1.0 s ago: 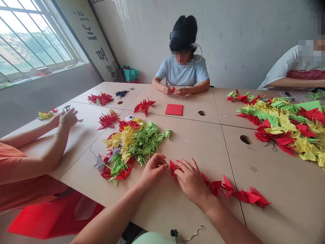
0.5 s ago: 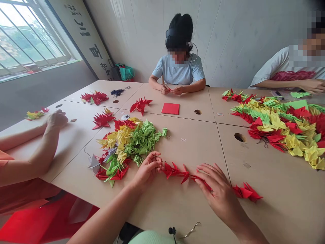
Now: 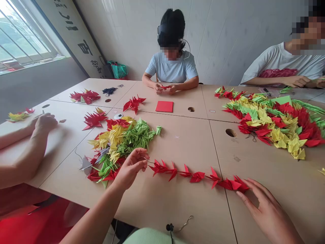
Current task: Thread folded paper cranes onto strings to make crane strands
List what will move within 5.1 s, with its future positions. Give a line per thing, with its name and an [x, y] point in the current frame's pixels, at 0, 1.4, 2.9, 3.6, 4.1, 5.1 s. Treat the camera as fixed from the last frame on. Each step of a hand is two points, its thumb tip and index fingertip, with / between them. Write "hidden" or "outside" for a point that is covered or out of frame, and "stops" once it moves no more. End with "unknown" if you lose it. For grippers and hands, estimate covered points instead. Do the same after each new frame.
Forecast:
strand of red paper cranes: [198, 177] [176, 171] [178, 164] [177, 166] stops
left hand: [147, 160]/[146, 152] [165, 198]/[173, 188] [182, 140]/[179, 141] [182, 141]/[178, 142] [182, 144]/[178, 143] [183, 144]/[179, 142]
right hand: [240, 191]/[240, 179] [202, 171]/[197, 162] [183, 140]/[182, 143] [184, 143]/[184, 146] [183, 145]/[184, 148] [183, 144]/[184, 149]

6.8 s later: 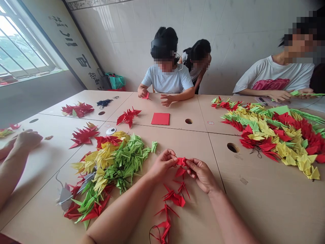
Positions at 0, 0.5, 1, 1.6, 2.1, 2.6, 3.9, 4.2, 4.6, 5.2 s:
left hand: [178, 159]/[175, 156] [176, 156]/[172, 154] [180, 162]/[179, 157] [182, 164]/[181, 163] [182, 165]/[178, 165] [182, 165]/[179, 165] [185, 171]/[185, 162] [183, 165]/[181, 155] [181, 161]/[176, 149] [179, 160]/[176, 152]
right hand: [187, 162]/[186, 165] [188, 160]/[188, 164] [184, 163]/[185, 165] [183, 165]/[182, 167] [182, 167]/[183, 170] [182, 166]/[184, 171] [186, 161]/[185, 164] [186, 161]/[184, 160] [185, 159]/[188, 152] [182, 164]/[181, 165]

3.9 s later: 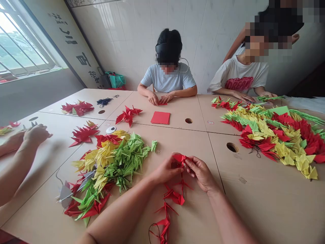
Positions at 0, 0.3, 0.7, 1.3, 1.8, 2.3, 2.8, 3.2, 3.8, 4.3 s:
left hand: [185, 169]/[184, 161] [182, 163]/[181, 154] [181, 160]/[176, 148] [179, 159]/[176, 151] [182, 161]/[180, 161] [182, 165]/[178, 163] [181, 164]/[180, 164] [182, 167]/[180, 166] stops
right hand: [186, 160]/[184, 163] [185, 159]/[184, 159] [185, 158]/[188, 151] [182, 163]/[181, 164] [182, 162]/[181, 163] [181, 164]/[181, 166] [182, 165]/[179, 166] [182, 166]/[179, 169] stops

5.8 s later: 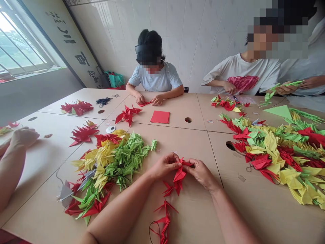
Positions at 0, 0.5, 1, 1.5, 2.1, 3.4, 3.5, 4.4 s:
left hand: [182, 164]/[179, 164] [182, 165]/[179, 164] [183, 162]/[180, 160] [183, 162]/[179, 161] [184, 165]/[178, 164] [175, 152]/[173, 155] [176, 152]/[174, 155] [184, 166]/[185, 155]
right hand: [182, 166]/[178, 165] [182, 164]/[181, 167] [183, 162]/[182, 163] [184, 161]/[182, 163] [183, 163]/[184, 167] [191, 154]/[189, 157] [194, 152]/[191, 154] [192, 154]/[190, 153]

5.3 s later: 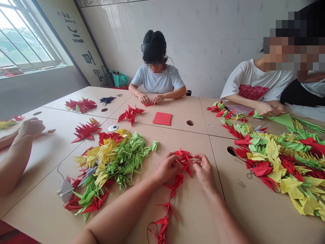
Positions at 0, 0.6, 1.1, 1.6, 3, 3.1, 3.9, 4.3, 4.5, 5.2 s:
left hand: [181, 167]/[182, 163] [179, 159]/[177, 162] [184, 165]/[183, 161] [184, 164]/[183, 164] [184, 165]/[182, 166] [184, 166]/[182, 168] [184, 166]/[179, 166] [181, 163]/[178, 164] [182, 165]/[180, 165] [185, 168]/[180, 166]
right hand: [195, 164]/[194, 157] [186, 162]/[186, 160] [184, 162]/[183, 165] [184, 163]/[183, 166] [182, 165]/[183, 166] [182, 165]/[183, 167] [182, 164]/[183, 169] [185, 163]/[184, 167] [183, 166]/[184, 169] [183, 168]/[186, 171]

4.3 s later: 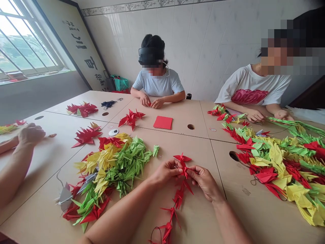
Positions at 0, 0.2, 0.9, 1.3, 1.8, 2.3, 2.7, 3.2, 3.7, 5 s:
left hand: [183, 170]/[180, 170] [184, 171]/[182, 171] [187, 175]/[182, 172] [183, 167]/[177, 165] [181, 163]/[177, 164] [179, 176]/[181, 176] [183, 175]/[185, 176] [182, 176]/[186, 176] [189, 178]/[183, 177] [188, 180]/[190, 178]
right hand: [187, 169]/[186, 174] [185, 173]/[186, 175] [185, 175]/[188, 177] [188, 167]/[188, 172] [194, 163]/[193, 166] [196, 165]/[200, 159] [189, 176]/[188, 176] [191, 175]/[189, 174] [187, 178]/[189, 179] [193, 172]/[190, 168]

